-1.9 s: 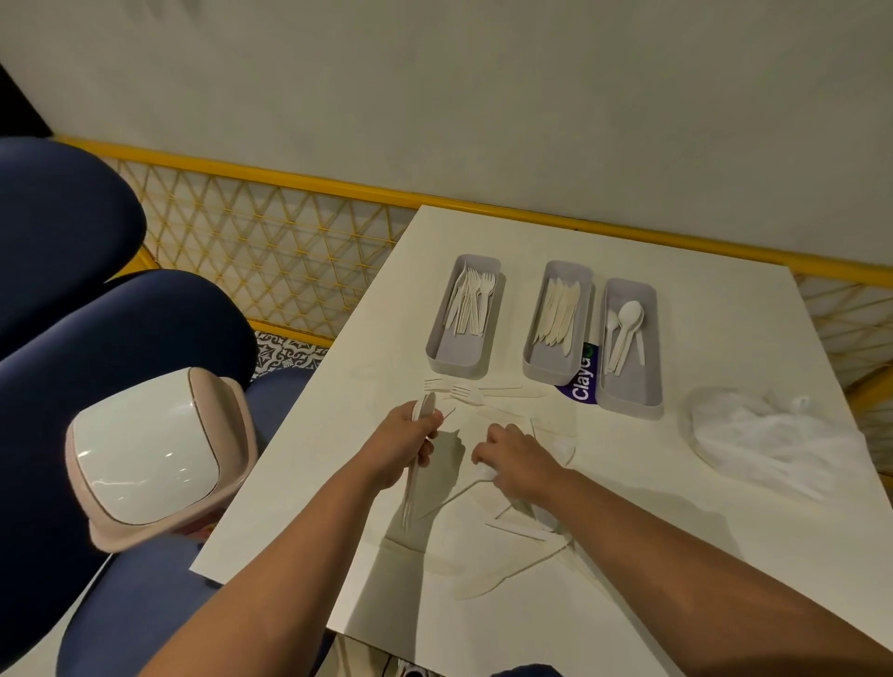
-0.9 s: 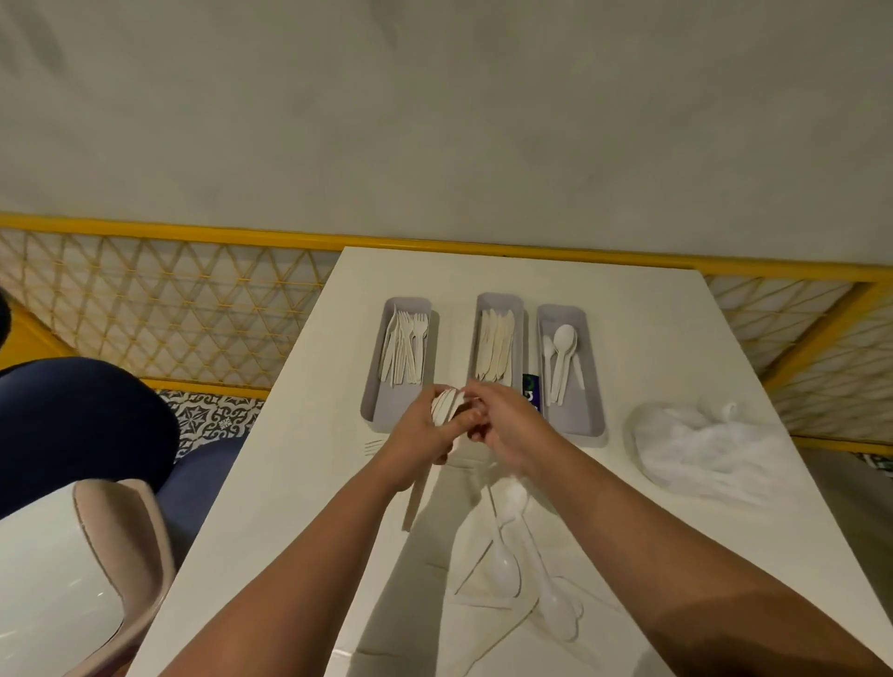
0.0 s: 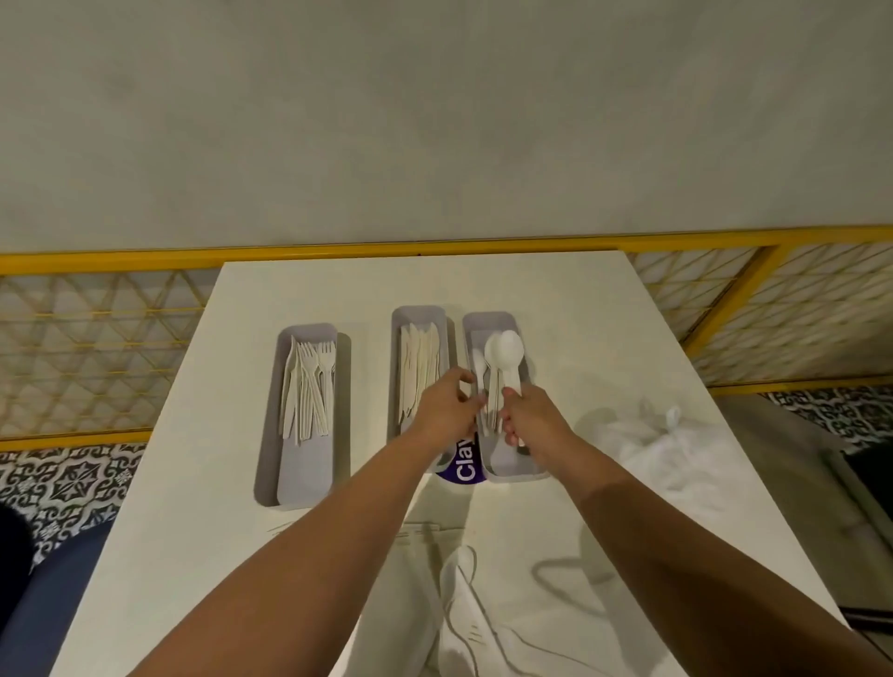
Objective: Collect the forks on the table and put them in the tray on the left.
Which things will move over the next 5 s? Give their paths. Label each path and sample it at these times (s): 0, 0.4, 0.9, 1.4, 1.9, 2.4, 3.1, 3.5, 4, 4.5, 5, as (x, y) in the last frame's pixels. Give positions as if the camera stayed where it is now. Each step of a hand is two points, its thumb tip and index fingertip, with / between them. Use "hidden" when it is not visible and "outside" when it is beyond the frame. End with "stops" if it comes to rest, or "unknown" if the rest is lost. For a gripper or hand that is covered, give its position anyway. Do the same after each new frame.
white plastic spoon: (449, 628) (449, 628) (449, 628) (449, 628) (447, 626) (426, 587) (404, 603) (368, 607) (366, 632) (411, 592) (411, 609)
white plastic spoon: (488, 635) (488, 635) (488, 635) (488, 635) (503, 650) (488, 603) (426, 629) hidden hidden hidden hidden
white plastic spoon: hidden hidden hidden hidden hidden hidden hidden (442, 623) (435, 640) (444, 668) hidden
left hand: (482, 389)/(476, 383) (478, 425)/(479, 391) (479, 408)/(471, 387) (443, 509)/(448, 504) (448, 645)/(461, 611) (430, 567)/(422, 574) (389, 522)/(428, 548) (369, 559)/(381, 554) (380, 564)/(386, 571) (410, 524)/(432, 541) (411, 550)/(422, 554)
right hand: (506, 392)/(494, 398) (482, 386)/(488, 377) (490, 394)/(485, 374) (457, 502)/(458, 507) (479, 642)/(490, 629) (479, 598)/(474, 591) (406, 612)/(384, 600) (444, 583)/(441, 570) (433, 614)/(431, 611) (408, 600)/(396, 581) (524, 621)/(509, 610)

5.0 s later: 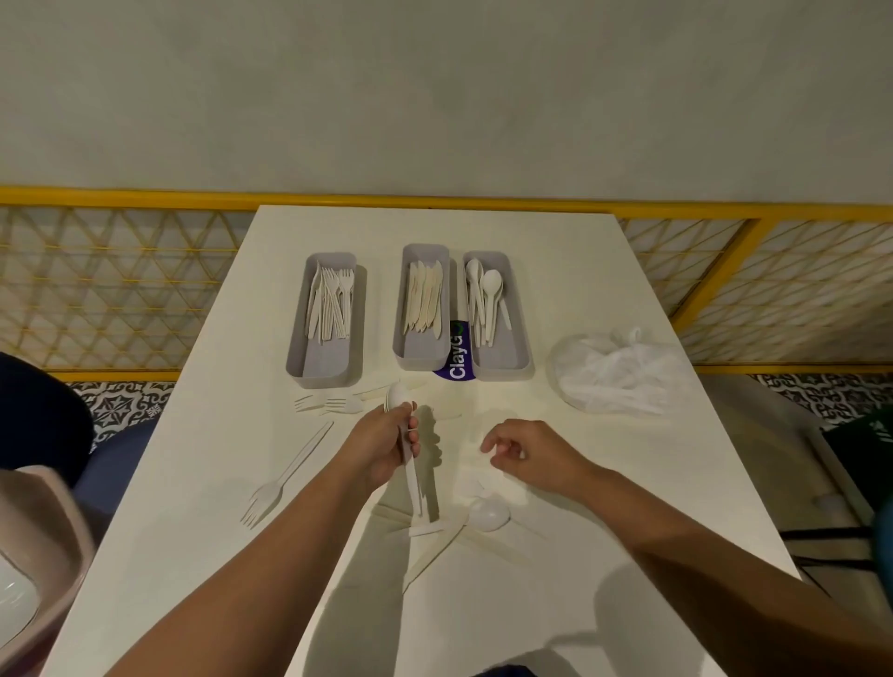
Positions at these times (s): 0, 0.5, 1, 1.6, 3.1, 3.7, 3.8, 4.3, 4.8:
white plastic spoon: (406, 449) (419, 463) (408, 464) (441, 423) hidden hidden hidden hidden hidden
white plastic spoon: (467, 521) (493, 525) (462, 495) (425, 398) hidden hidden hidden hidden hidden
cream plastic knife: hidden hidden hidden hidden hidden hidden hidden (341, 398) (323, 407)
left hand: (409, 409)/(417, 411) (423, 423)/(432, 425) (419, 418)/(428, 421) (437, 343)/(470, 359) (479, 348)/(473, 305) (411, 330)/(418, 324) (391, 343)/(397, 342) (352, 397)/(363, 401) (329, 402)/(340, 407)
right hand: (493, 459)/(482, 453) (483, 518)/(475, 486) (473, 453)/(471, 455) (437, 350)/(434, 350) (487, 315)/(502, 281) (436, 340)/(431, 347) (421, 378)/(417, 381) (421, 419)/(416, 408) (441, 458)/(420, 431)

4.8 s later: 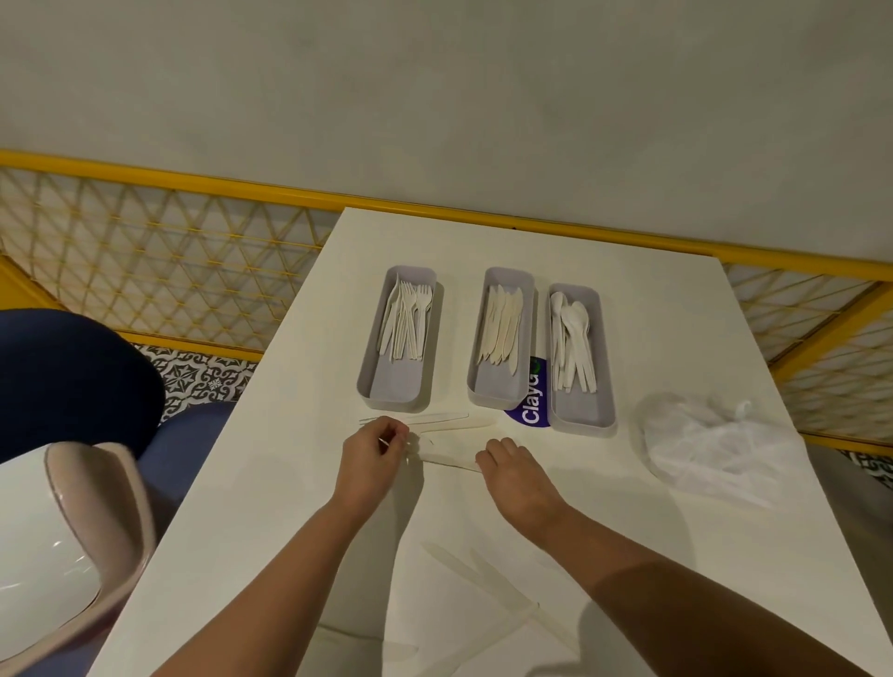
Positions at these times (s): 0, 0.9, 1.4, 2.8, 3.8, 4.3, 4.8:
cream plastic knife: (391, 437) (365, 461) (369, 480) (387, 539) (408, 525) (404, 523) (393, 532)
cream plastic knife: (453, 424) (433, 420) (425, 424) hidden hidden hidden hidden
cream plastic knife: (467, 575) (467, 575) (467, 575) (458, 506) (445, 457) hidden hidden
cream plastic knife: (519, 597) (519, 597) (519, 597) (476, 499) (492, 509) (421, 536) (412, 527)
left hand: (398, 433)/(409, 440) (353, 425)/(371, 445) (362, 441)/(381, 464) (386, 480)/(386, 512) (423, 456)/(439, 459) (413, 455)/(441, 469) (393, 466)/(424, 470)
right hand: (503, 509)/(485, 476) (469, 443)/(454, 426) (461, 438)/(453, 426) (494, 524)/(490, 531) (466, 440)/(468, 454) (412, 472)/(403, 493) (387, 449)/(378, 463)

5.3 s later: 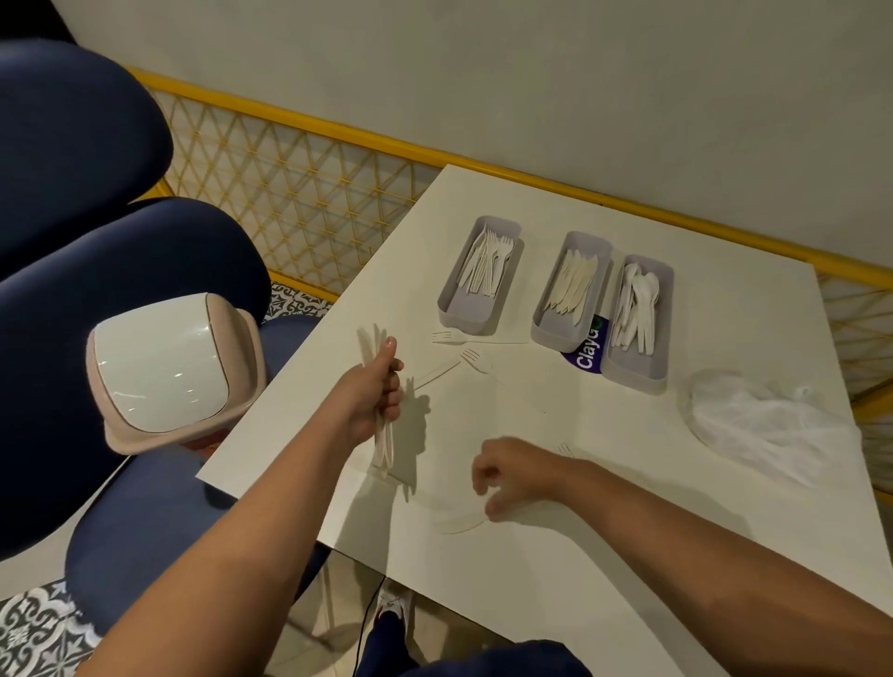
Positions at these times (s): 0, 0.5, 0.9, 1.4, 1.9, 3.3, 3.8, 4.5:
cream plastic knife: (381, 402) (368, 418) (388, 432) (358, 423) (374, 417) (541, 310) (584, 283) (576, 278)
cream plastic knife: (474, 519) (473, 517) (435, 420) hidden hidden hidden hidden hidden
cream plastic knife: (412, 490) (412, 490) (412, 490) (412, 490) (428, 459) hidden hidden hidden
left hand: (395, 338)/(399, 368) (378, 364)/(383, 388) (400, 363)/(412, 389) (354, 366)/(357, 389) (387, 358)/(390, 386) (570, 267)/(557, 298) (546, 308)/(554, 278) (535, 318)/(547, 282)
right hand: (488, 511)/(477, 491) (493, 505)/(491, 504) (420, 412)/(427, 405) (412, 498)/(423, 476) (442, 454)/(437, 454) (525, 315)/(524, 310) (575, 290)/(573, 291) (560, 289)/(573, 284)

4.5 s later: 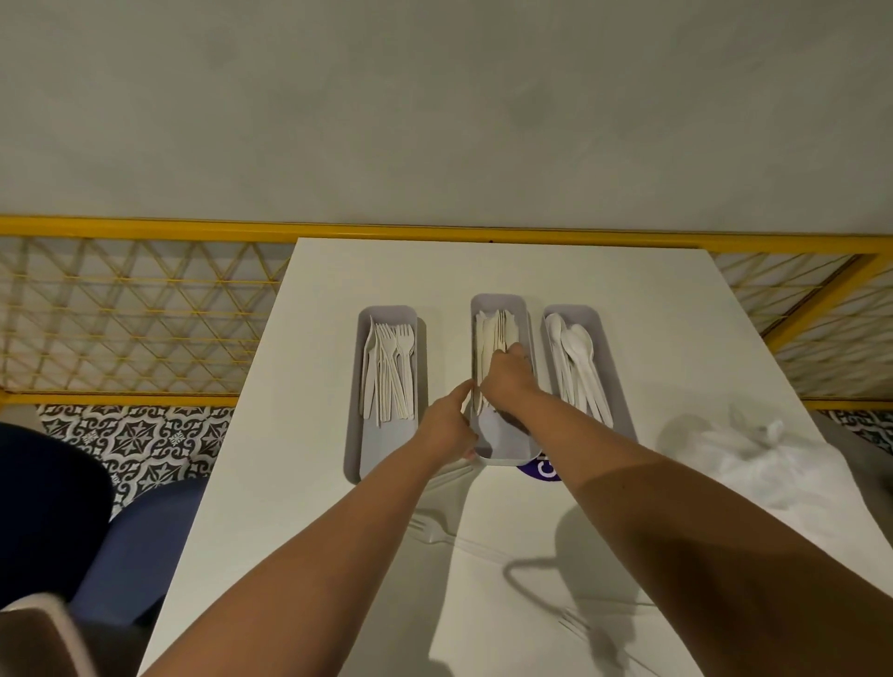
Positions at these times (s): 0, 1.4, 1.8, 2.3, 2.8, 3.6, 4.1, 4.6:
cream plastic knife: (600, 606) (626, 607) (563, 496) (563, 346) (518, 363) hidden hidden hidden
white plastic fork: (607, 645) (607, 645) (607, 645) (607, 645) (607, 645) (607, 645) (607, 645) (573, 631)
left hand: (472, 438)/(469, 379) (564, 574)/(559, 571) (508, 481)/(502, 466) (475, 423)/(470, 390) (472, 433)/(476, 390) (488, 445)/(485, 422) (502, 533)/(501, 510) (516, 588)/(513, 581)
right hand: (486, 381)/(497, 364) (622, 599)/(617, 581) (598, 528)/(570, 491) (570, 330)/(570, 323) (540, 360)/(525, 360) (529, 480)/(523, 490) (591, 667)/(580, 607) (546, 596)/(578, 623)

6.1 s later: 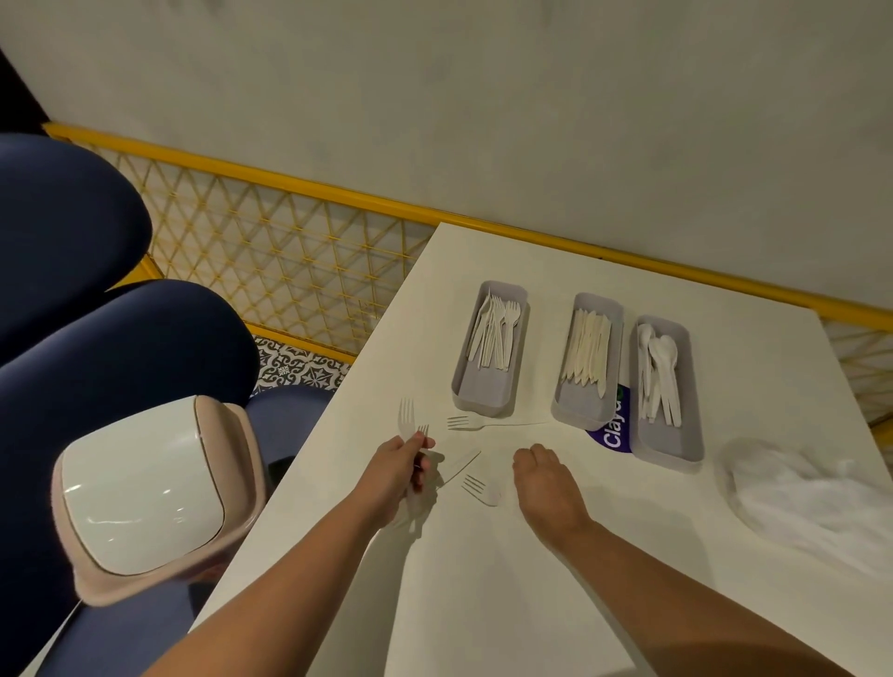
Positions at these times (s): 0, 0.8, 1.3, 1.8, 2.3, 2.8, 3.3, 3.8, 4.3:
white plastic fork: (407, 449) (418, 437) (381, 445) (380, 427) (406, 416) (409, 422) (443, 420) (466, 348) (512, 315)
white plastic fork: (502, 500) (437, 472) hidden hidden hidden hidden hidden hidden hidden
white plastic fork: (449, 476) (432, 491) (423, 499) (457, 444) (424, 440) hidden hidden hidden hidden
white plastic fork: (491, 423) (491, 423) (491, 423) (491, 423) (491, 423) (466, 424) (453, 404) hidden hidden
left hand: (419, 434)/(437, 447) (420, 414)/(452, 424) (383, 408)/(401, 429) (389, 398)/(405, 426) (417, 399)/(433, 423) (422, 396)/(431, 421) (445, 372)/(474, 403) (471, 316)/(477, 342) (469, 333)/(468, 321)
right hand: (516, 515)/(520, 487) (426, 411)/(426, 421) (437, 489)/(426, 472) (464, 445)/(456, 459) (472, 433)/(463, 406) (460, 419)/(463, 425) (455, 370)/(454, 384) (466, 346)/(453, 347) (504, 333)/(516, 322)

